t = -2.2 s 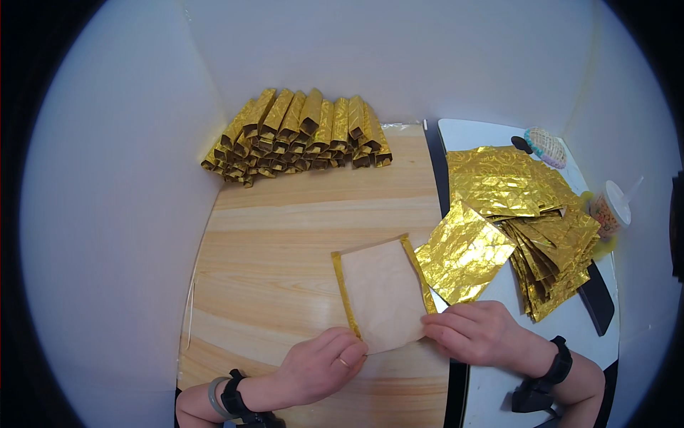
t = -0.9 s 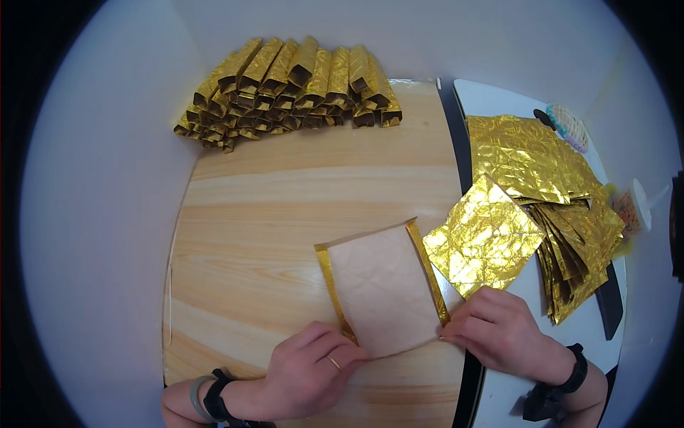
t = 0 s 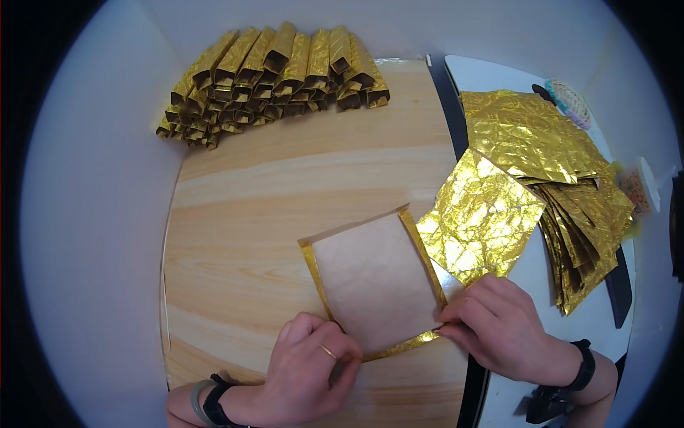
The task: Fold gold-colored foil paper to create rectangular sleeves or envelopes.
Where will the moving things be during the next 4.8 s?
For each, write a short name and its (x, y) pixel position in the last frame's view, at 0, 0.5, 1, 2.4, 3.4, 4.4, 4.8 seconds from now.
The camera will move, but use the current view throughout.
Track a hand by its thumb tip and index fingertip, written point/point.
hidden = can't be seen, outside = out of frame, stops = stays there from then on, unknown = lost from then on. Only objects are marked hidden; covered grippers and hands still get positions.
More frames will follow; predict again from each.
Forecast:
left hand: (350, 359)/(352, 358) (348, 360)/(353, 362) (345, 370)/(379, 357) (329, 393)/(358, 362) (350, 365)/(356, 361) (321, 387)/(345, 362) (335, 389)/(349, 366)
right hand: (443, 330)/(448, 317) (456, 331)/(454, 318) (467, 352)/(441, 335) (468, 368)/(439, 339) (471, 364)/(443, 338) (469, 367)/(447, 335) (473, 359)/(453, 333)

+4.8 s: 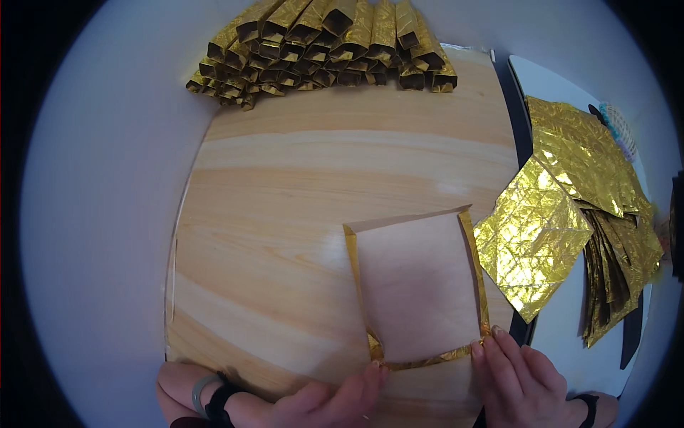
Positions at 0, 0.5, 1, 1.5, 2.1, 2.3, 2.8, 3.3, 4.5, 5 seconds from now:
gold foil sheet with tan backing and folded edges: (418, 289) (382, 284) (388, 280) (430, 276) (433, 279) (433, 281) (438, 282) (443, 281) (421, 305) (422, 307)
left hand: (350, 391)/(370, 369) (361, 388)/(399, 372) (377, 354)/(407, 345) (351, 325)/(365, 335) (343, 318)/(327, 308) (350, 318)/(334, 314) (357, 323)/(363, 314) (360, 334)/(362, 319) (344, 369)/(387, 360) (351, 370)/(395, 357)
right hand: (496, 377)/(482, 348) (497, 339)/(486, 304) (441, 374)/(433, 355) (479, 357)/(474, 341) (493, 346)/(488, 336) (494, 348)/(487, 337) (496, 354)/(483, 342) (490, 352)/(482, 347) (479, 367)/(457, 358) (483, 360)/(467, 349)

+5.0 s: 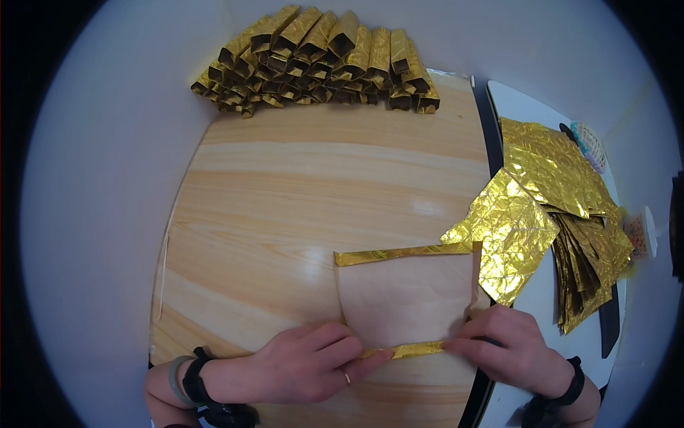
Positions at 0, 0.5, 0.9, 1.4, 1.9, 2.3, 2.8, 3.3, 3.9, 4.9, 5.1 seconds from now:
left hand: (342, 363)/(384, 347) (348, 362)/(371, 352) (351, 361)/(362, 353) (354, 372)/(356, 363) (352, 376)/(357, 368) (348, 375)/(352, 366) (343, 367)/(341, 357) (344, 365)/(341, 353) (344, 366)/(343, 351) (326, 390)/(351, 366) (338, 386)/(363, 362)
right hand: (466, 349)/(450, 338) (463, 355)/(444, 348) (454, 358)/(433, 344) (433, 369)/(422, 358) (413, 380)/(400, 364) (413, 375)/(399, 361) (410, 367)/(396, 351) (406, 362)/(399, 348) (406, 359)/(405, 347) (420, 353)/(425, 339) (420, 352)/(422, 336)

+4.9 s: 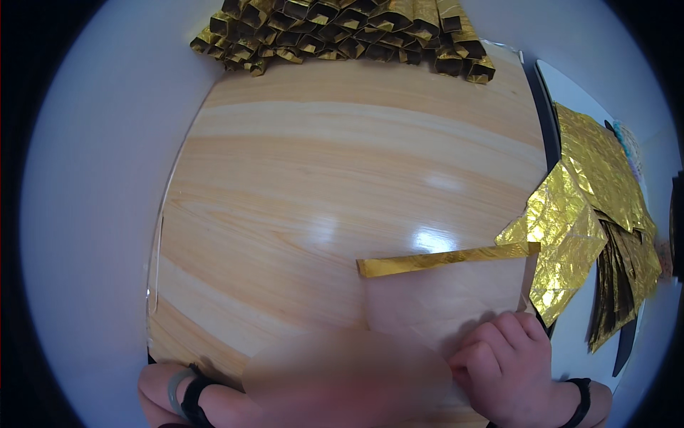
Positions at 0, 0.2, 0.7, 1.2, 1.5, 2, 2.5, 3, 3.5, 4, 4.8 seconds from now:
gold foil sheet with tan backing and folded edges: (447, 310) (440, 311) (437, 311) (433, 312) (437, 310) (436, 310) (434, 313) (434, 312) (434, 310) (437, 308) (439, 303)
left hand: (343, 402)/(374, 379) (357, 399)/(389, 378) (375, 384)/(425, 366) (383, 397)/(412, 374) (394, 394)/(420, 374) (385, 399)/(417, 379) (398, 399)/(440, 380) (394, 402)/(442, 375) (381, 402)/(428, 376) (388, 383)/(434, 377) (377, 379)/(439, 366)
right hand: (452, 368)/(462, 356) (451, 365)/(458, 350) (500, 366)/(505, 350) (499, 362)/(503, 357) (504, 364)/(498, 360) (512, 361)/(504, 352) (503, 356)/(505, 355) (500, 351)/(511, 345) (508, 349)/(520, 332) (518, 382)/(509, 367) (512, 341)/(532, 313)

